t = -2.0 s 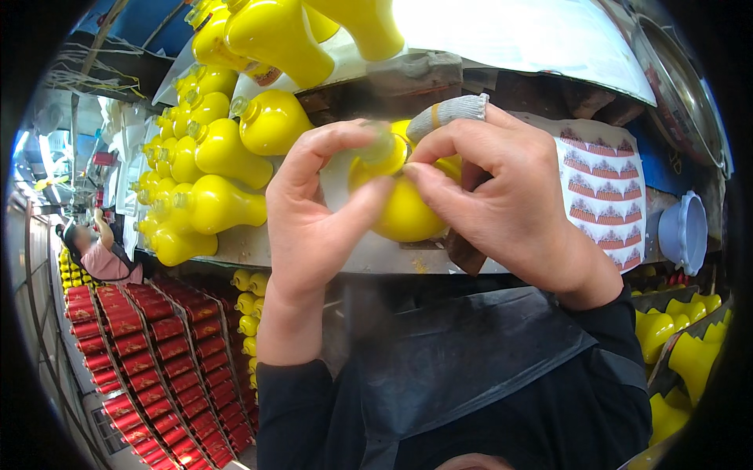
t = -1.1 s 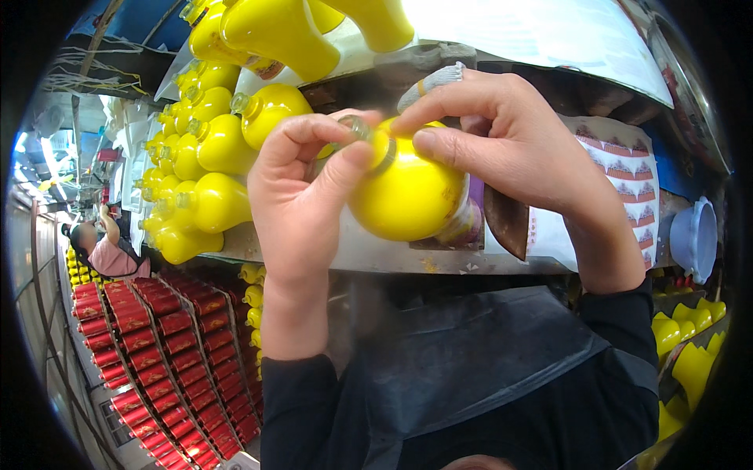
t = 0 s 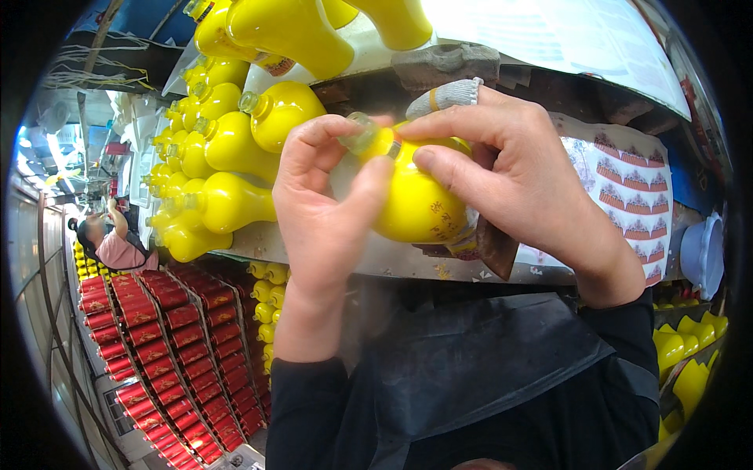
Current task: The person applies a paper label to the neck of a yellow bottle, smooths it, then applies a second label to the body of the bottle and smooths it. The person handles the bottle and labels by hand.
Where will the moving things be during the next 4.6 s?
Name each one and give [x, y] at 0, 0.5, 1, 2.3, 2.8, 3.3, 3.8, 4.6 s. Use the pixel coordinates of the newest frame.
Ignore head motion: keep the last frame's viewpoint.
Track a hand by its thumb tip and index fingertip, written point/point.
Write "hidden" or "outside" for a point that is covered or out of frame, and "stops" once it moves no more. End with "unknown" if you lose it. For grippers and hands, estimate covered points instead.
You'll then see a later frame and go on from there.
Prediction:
brown scraper: [498, 247] [497, 213] [494, 212] [500, 208] [499, 208] [504, 205] [515, 195] [512, 199]
right hand: [428, 152]/[412, 129] [414, 131]/[421, 119] [404, 124]/[414, 118] [419, 129]/[417, 118] [407, 137]/[419, 121] [407, 138]/[413, 121] [413, 133]/[412, 123] [407, 145]/[414, 123]

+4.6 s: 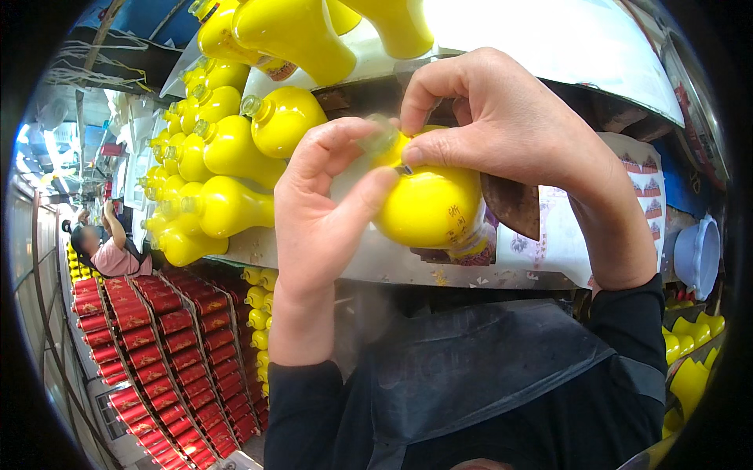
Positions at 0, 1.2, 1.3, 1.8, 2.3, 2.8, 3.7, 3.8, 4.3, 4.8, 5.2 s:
yellow bottle with decals: [428, 199] [429, 195] [429, 195] [424, 196] [422, 198] [424, 197] [432, 190] [433, 195] [431, 218] [435, 224] [436, 222]
brown scraper: [512, 206] [507, 210] [507, 210] [494, 220] [493, 224] [497, 215] [504, 270] [500, 282] [486, 315] stops
narrow patterned neck label: [405, 168] [402, 155] [401, 155] [398, 160] [400, 160] [407, 158] [422, 154] [422, 160] [432, 184] stops
left hand: [392, 178]/[371, 128] [387, 165]/[363, 129] [387, 165]/[363, 129] [386, 169]/[363, 125] [390, 170]/[364, 126] [389, 166]/[366, 123] [396, 159]/[386, 113] [398, 172]/[383, 110] [409, 200]/[396, 150] [414, 203]/[402, 152] unknown
right hand: [411, 152]/[417, 131] [415, 133]/[411, 133] [417, 134]/[415, 134] [415, 141]/[424, 133] [417, 142]/[425, 133] [411, 142]/[424, 127] [464, 190]/[451, 165] [459, 199]/[445, 168] [467, 225]/[445, 194] [465, 230]/[443, 202] [466, 230]/[445, 202]

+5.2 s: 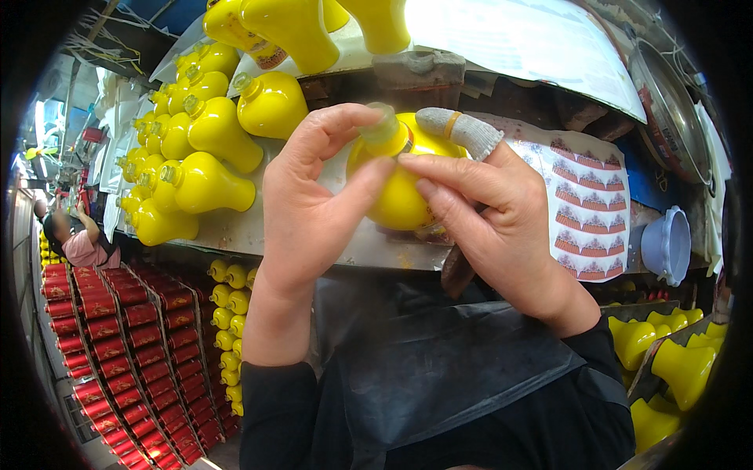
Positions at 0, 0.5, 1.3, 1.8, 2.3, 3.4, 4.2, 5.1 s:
brown scraper: [456, 273] [486, 230] [449, 116] [449, 112] [447, 114] [459, 199] [462, 198] [474, 183]
narrow patterned neck label: [406, 146] [398, 147] [392, 137] [391, 137] hidden [388, 139] [390, 135] [387, 142]
right hand: [431, 187]/[412, 160] [510, 158]/[479, 179] [465, 120]/[445, 81] [458, 116]/[435, 79] [456, 115]/[435, 79] [410, 129]/[412, 117] [409, 121]/[411, 110] [404, 125]/[405, 107]

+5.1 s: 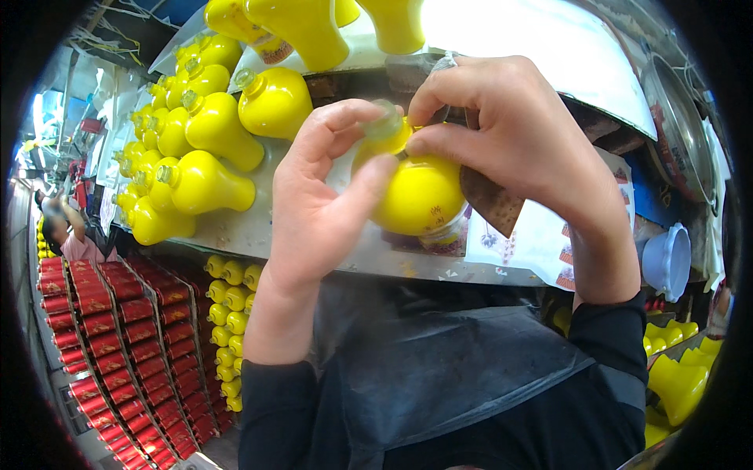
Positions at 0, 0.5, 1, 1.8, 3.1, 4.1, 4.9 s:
yellow bottle with decals: [414, 184] [411, 198] [337, 236] [304, 249] [303, 241] stops
brown scraper: [492, 202] [485, 225] [418, 356] [365, 322] [351, 282] [381, 272] [380, 290]
left hand: [388, 160]/[381, 111] [384, 157]/[376, 140] [310, 205]/[289, 198] [295, 229]/[281, 223] [299, 228]/[270, 191] [299, 231]/[283, 227] [314, 242]/[272, 200]
right hand: [421, 136]/[423, 116] [420, 157]/[427, 135] [390, 272]/[331, 253] [338, 252]/[312, 197] [306, 230]/[296, 191] [308, 203]/[304, 175] [327, 217]/[316, 187]

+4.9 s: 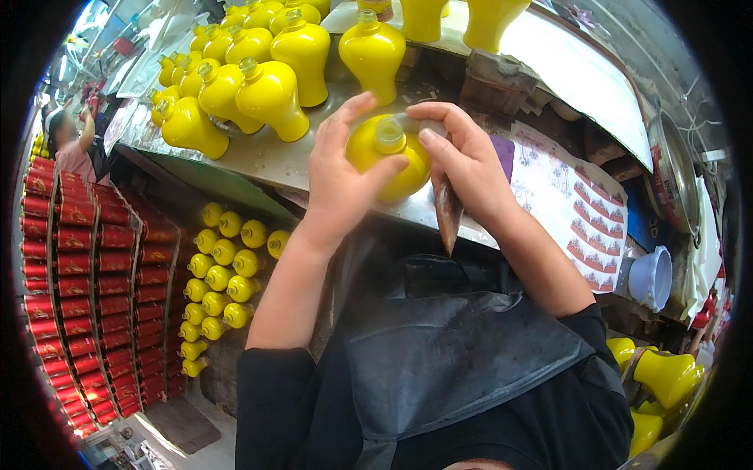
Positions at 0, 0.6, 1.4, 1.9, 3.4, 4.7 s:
yellow bottle with decals: [389, 156] [393, 160] [398, 162] [393, 155] [264, 282] [271, 276]
brown scraper: [447, 214] [454, 193] [465, 161] hidden [499, 164] [503, 194]
left hand: [397, 157]/[372, 109] [392, 166]/[378, 123] [409, 168]/[381, 124] [369, 161]/[391, 128] [242, 281]/[241, 285] [263, 266]/[261, 265]
right hand: [424, 134]/[412, 113] [428, 197]/[405, 174] [398, 96]/[388, 106] [417, 210]/[389, 185] [451, 103]/[432, 104] [471, 138]/[463, 148]

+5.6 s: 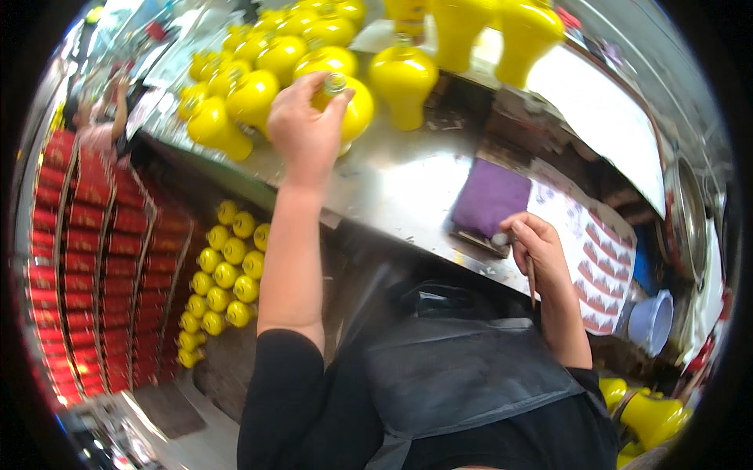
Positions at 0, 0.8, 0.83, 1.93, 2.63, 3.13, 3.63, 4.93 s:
plain yellow bottle: [345, 112] [502, 161] [502, 161] [504, 162] [500, 164] [489, 153] [487, 149] [493, 161]
brown scraper: [531, 277] [521, 251] [522, 248] [529, 238] [540, 252] [635, 326] [640, 327] [598, 193]
left hand: [349, 91]/[327, 74] [509, 167]/[485, 129] [510, 167]/[488, 132] [526, 170]/[504, 134] [513, 167]/[489, 137] [492, 159]/[481, 132] [488, 153]/[480, 132] [494, 170]/[476, 129]
right hand: [513, 222]/[503, 227] [517, 199]/[550, 164] [519, 196]/[553, 161] [528, 180]/[530, 160] [539, 206]/[542, 183] [665, 305]/[665, 310] [654, 306]/[652, 313] [588, 150]/[589, 149]

